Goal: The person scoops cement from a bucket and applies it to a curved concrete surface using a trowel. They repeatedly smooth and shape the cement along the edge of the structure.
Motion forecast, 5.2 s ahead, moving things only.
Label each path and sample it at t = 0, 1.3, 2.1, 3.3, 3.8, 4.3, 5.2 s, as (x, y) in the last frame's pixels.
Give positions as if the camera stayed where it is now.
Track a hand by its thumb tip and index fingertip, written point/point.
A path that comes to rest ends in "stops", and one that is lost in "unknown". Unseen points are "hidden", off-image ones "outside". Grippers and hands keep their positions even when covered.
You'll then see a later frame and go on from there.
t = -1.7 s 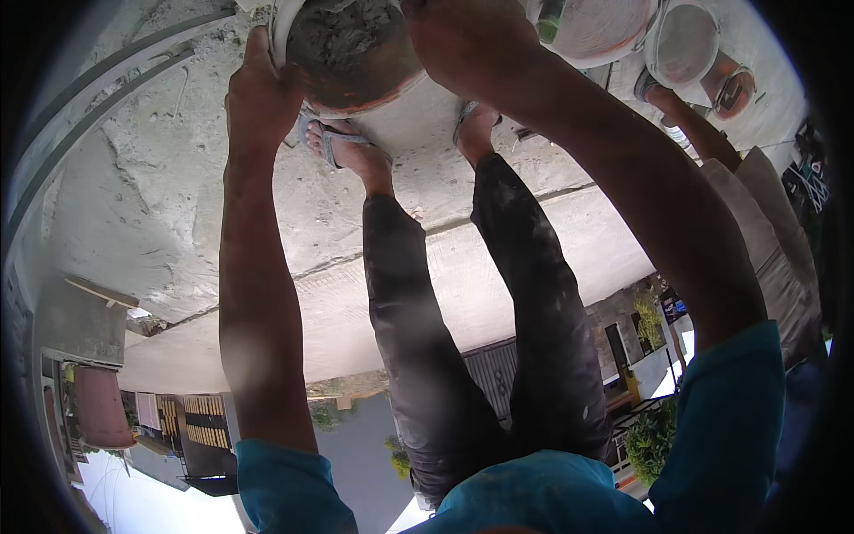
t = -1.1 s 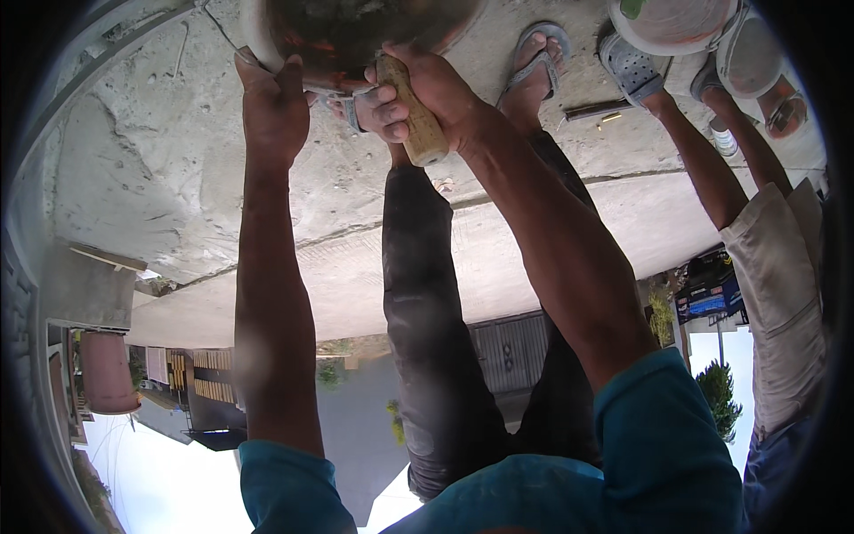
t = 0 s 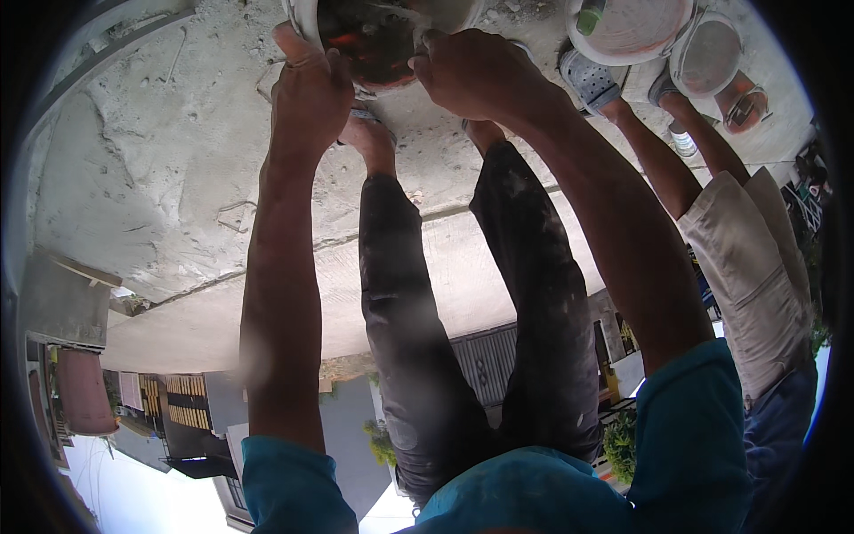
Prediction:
wooden-handled steel trowel: (408, 20) (389, 13) (522, 113) (410, 58) (532, 94) (451, 66) (458, 26)
white bucket of cement: (383, 24) (387, 15) (362, 36) (329, 68) (386, 55) (410, 82) (444, 29)
left hand: (337, 53)/(307, 40) (309, 29)/(280, 28) (282, 48)/(264, 50) (272, 61)/(267, 46) (284, 38)/(267, 14) (340, 3)/outside outside
right hand: (416, 67)/(439, 53) (415, 78)/(422, 48) (533, 153)/(544, 133) (453, 79)/(456, 64) (560, 139)/(567, 116) (479, 109)/(476, 101) (496, 46)/(503, 22)

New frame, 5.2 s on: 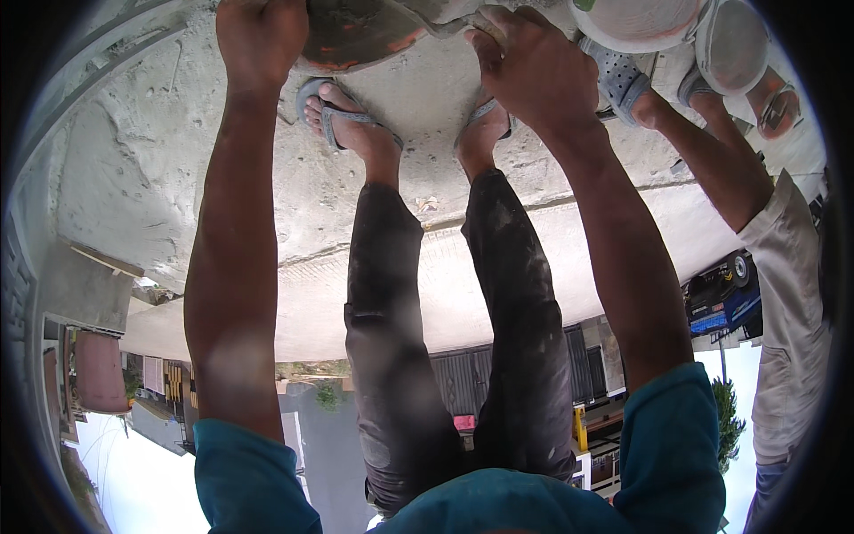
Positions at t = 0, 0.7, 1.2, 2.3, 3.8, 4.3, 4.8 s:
wooden-handled steel trowel: (434, 23) (424, 20) (358, 38) hidden hidden hidden hidden
white bucket of cement: (358, 24) (376, 24) outside hidden hidden hidden hidden
right hand: (478, 40)/(485, 12) (482, 19)/(487, 16) (398, 73)/(396, 79) unknown

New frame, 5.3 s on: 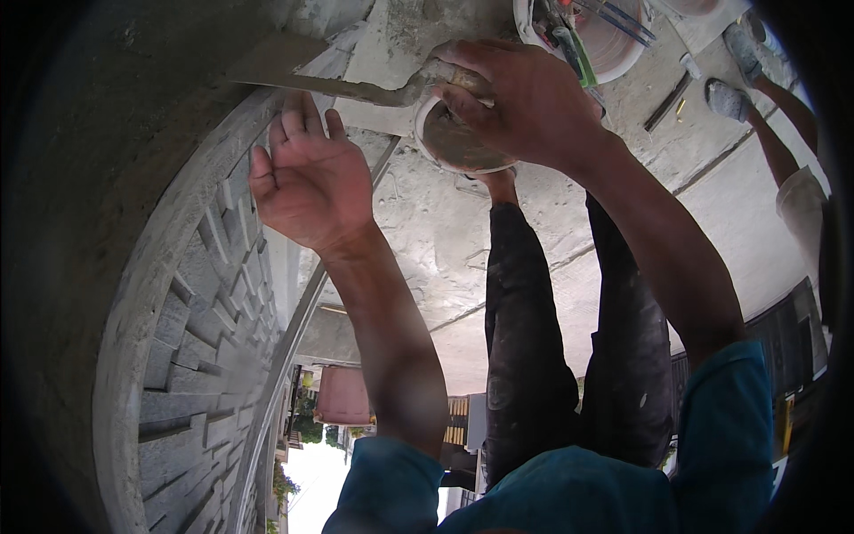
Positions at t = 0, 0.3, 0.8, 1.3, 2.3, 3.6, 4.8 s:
wooden-handled steel trowel: (347, 88) (369, 37) (294, 89) (415, 64) (331, 52) (320, 56) (483, 125)
white bucket of cement: (464, 131) (464, 131) (464, 131) (464, 131) (464, 131) (464, 131) (493, 125)
left hand: (254, 147)/(281, 90) (253, 142)/(283, 97) (233, 215)/(249, 150) (222, 221)/(244, 152) (208, 227)/(238, 147) (202, 226)/(248, 131) (450, 133)/(441, 122)
right hand: (449, 83)/(453, 66) (443, 52)/(453, 36) (381, 119)/(387, 84) (468, 69)/(472, 60) (411, 34)/(420, 33) (403, 45)/(409, 32) (517, 135)/(518, 136)

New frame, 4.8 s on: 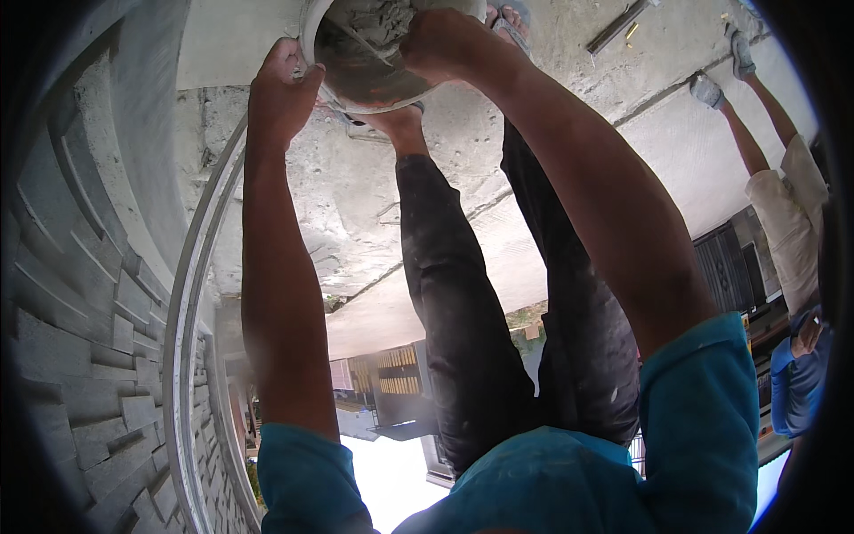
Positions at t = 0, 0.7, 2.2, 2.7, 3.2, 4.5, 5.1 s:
wooden-handled steel trowel: (374, 47) (419, 48) hidden hidden hidden hidden hidden
white bucket of cement: (387, 43) outside outside stops
left hand: (325, 62)/(313, 50) (263, 51)/(260, 34) unknown
right hand: (422, 53)/(424, 55) (498, 76)/(487, 91) unknown

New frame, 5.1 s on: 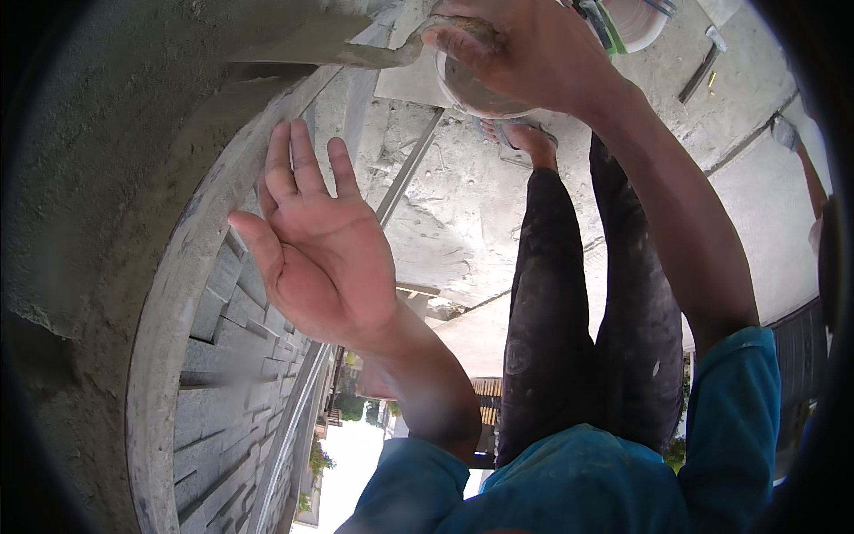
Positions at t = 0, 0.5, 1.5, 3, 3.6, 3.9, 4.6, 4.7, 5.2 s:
wooden-handled steel trowel: (334, 55) (378, 17) (283, 140) (400, 16) (348, 50) (308, 99) (534, 92) (544, 71) (505, 91)
white bucket of cement: (491, 80) (491, 80) (491, 80) (491, 80) (491, 80) (491, 80) (491, 80) (491, 80) (506, 102)
left hand: (229, 221)/(271, 139) (226, 218)/(269, 138) (230, 210)/(261, 136) (231, 222)/(258, 158) (235, 218)/(259, 157) (229, 210)/(272, 136) (450, 100)/(409, 97) (452, 85)/(433, 73) (466, 95)/(452, 86)
right hand: (454, 29)/(456, 17) (451, 6)/(471, 2) (395, 118)/(410, 81) (461, 12)/(466, 13) (444, 29)/(451, 14) (449, 65)/(460, 54) (570, 128)/(574, 121) (563, 103)/(567, 85) (547, 119)/(536, 99)

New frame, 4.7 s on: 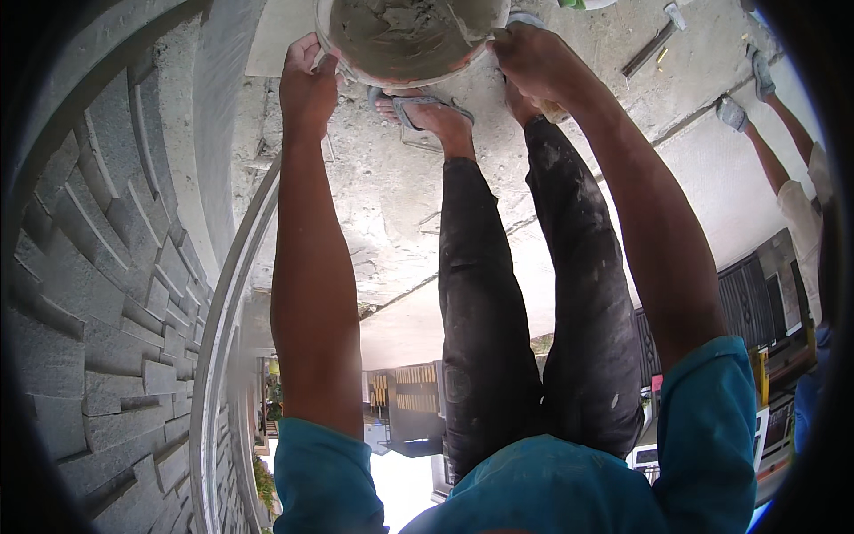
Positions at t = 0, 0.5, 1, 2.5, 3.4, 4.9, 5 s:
wooden-handled steel trowel: (467, 29) (412, 57) (447, 68) hidden hidden (89, 54) hidden
white bucket of cement: (411, 24) (424, 37) outside stops
left hand: (341, 48)/(318, 38) (358, 61)/(341, 53) (306, 91)/(297, 81) unknown
right hand: (490, 68)/(496, 47) (465, 89)/(453, 66) (559, 117)/(500, 116) unknown

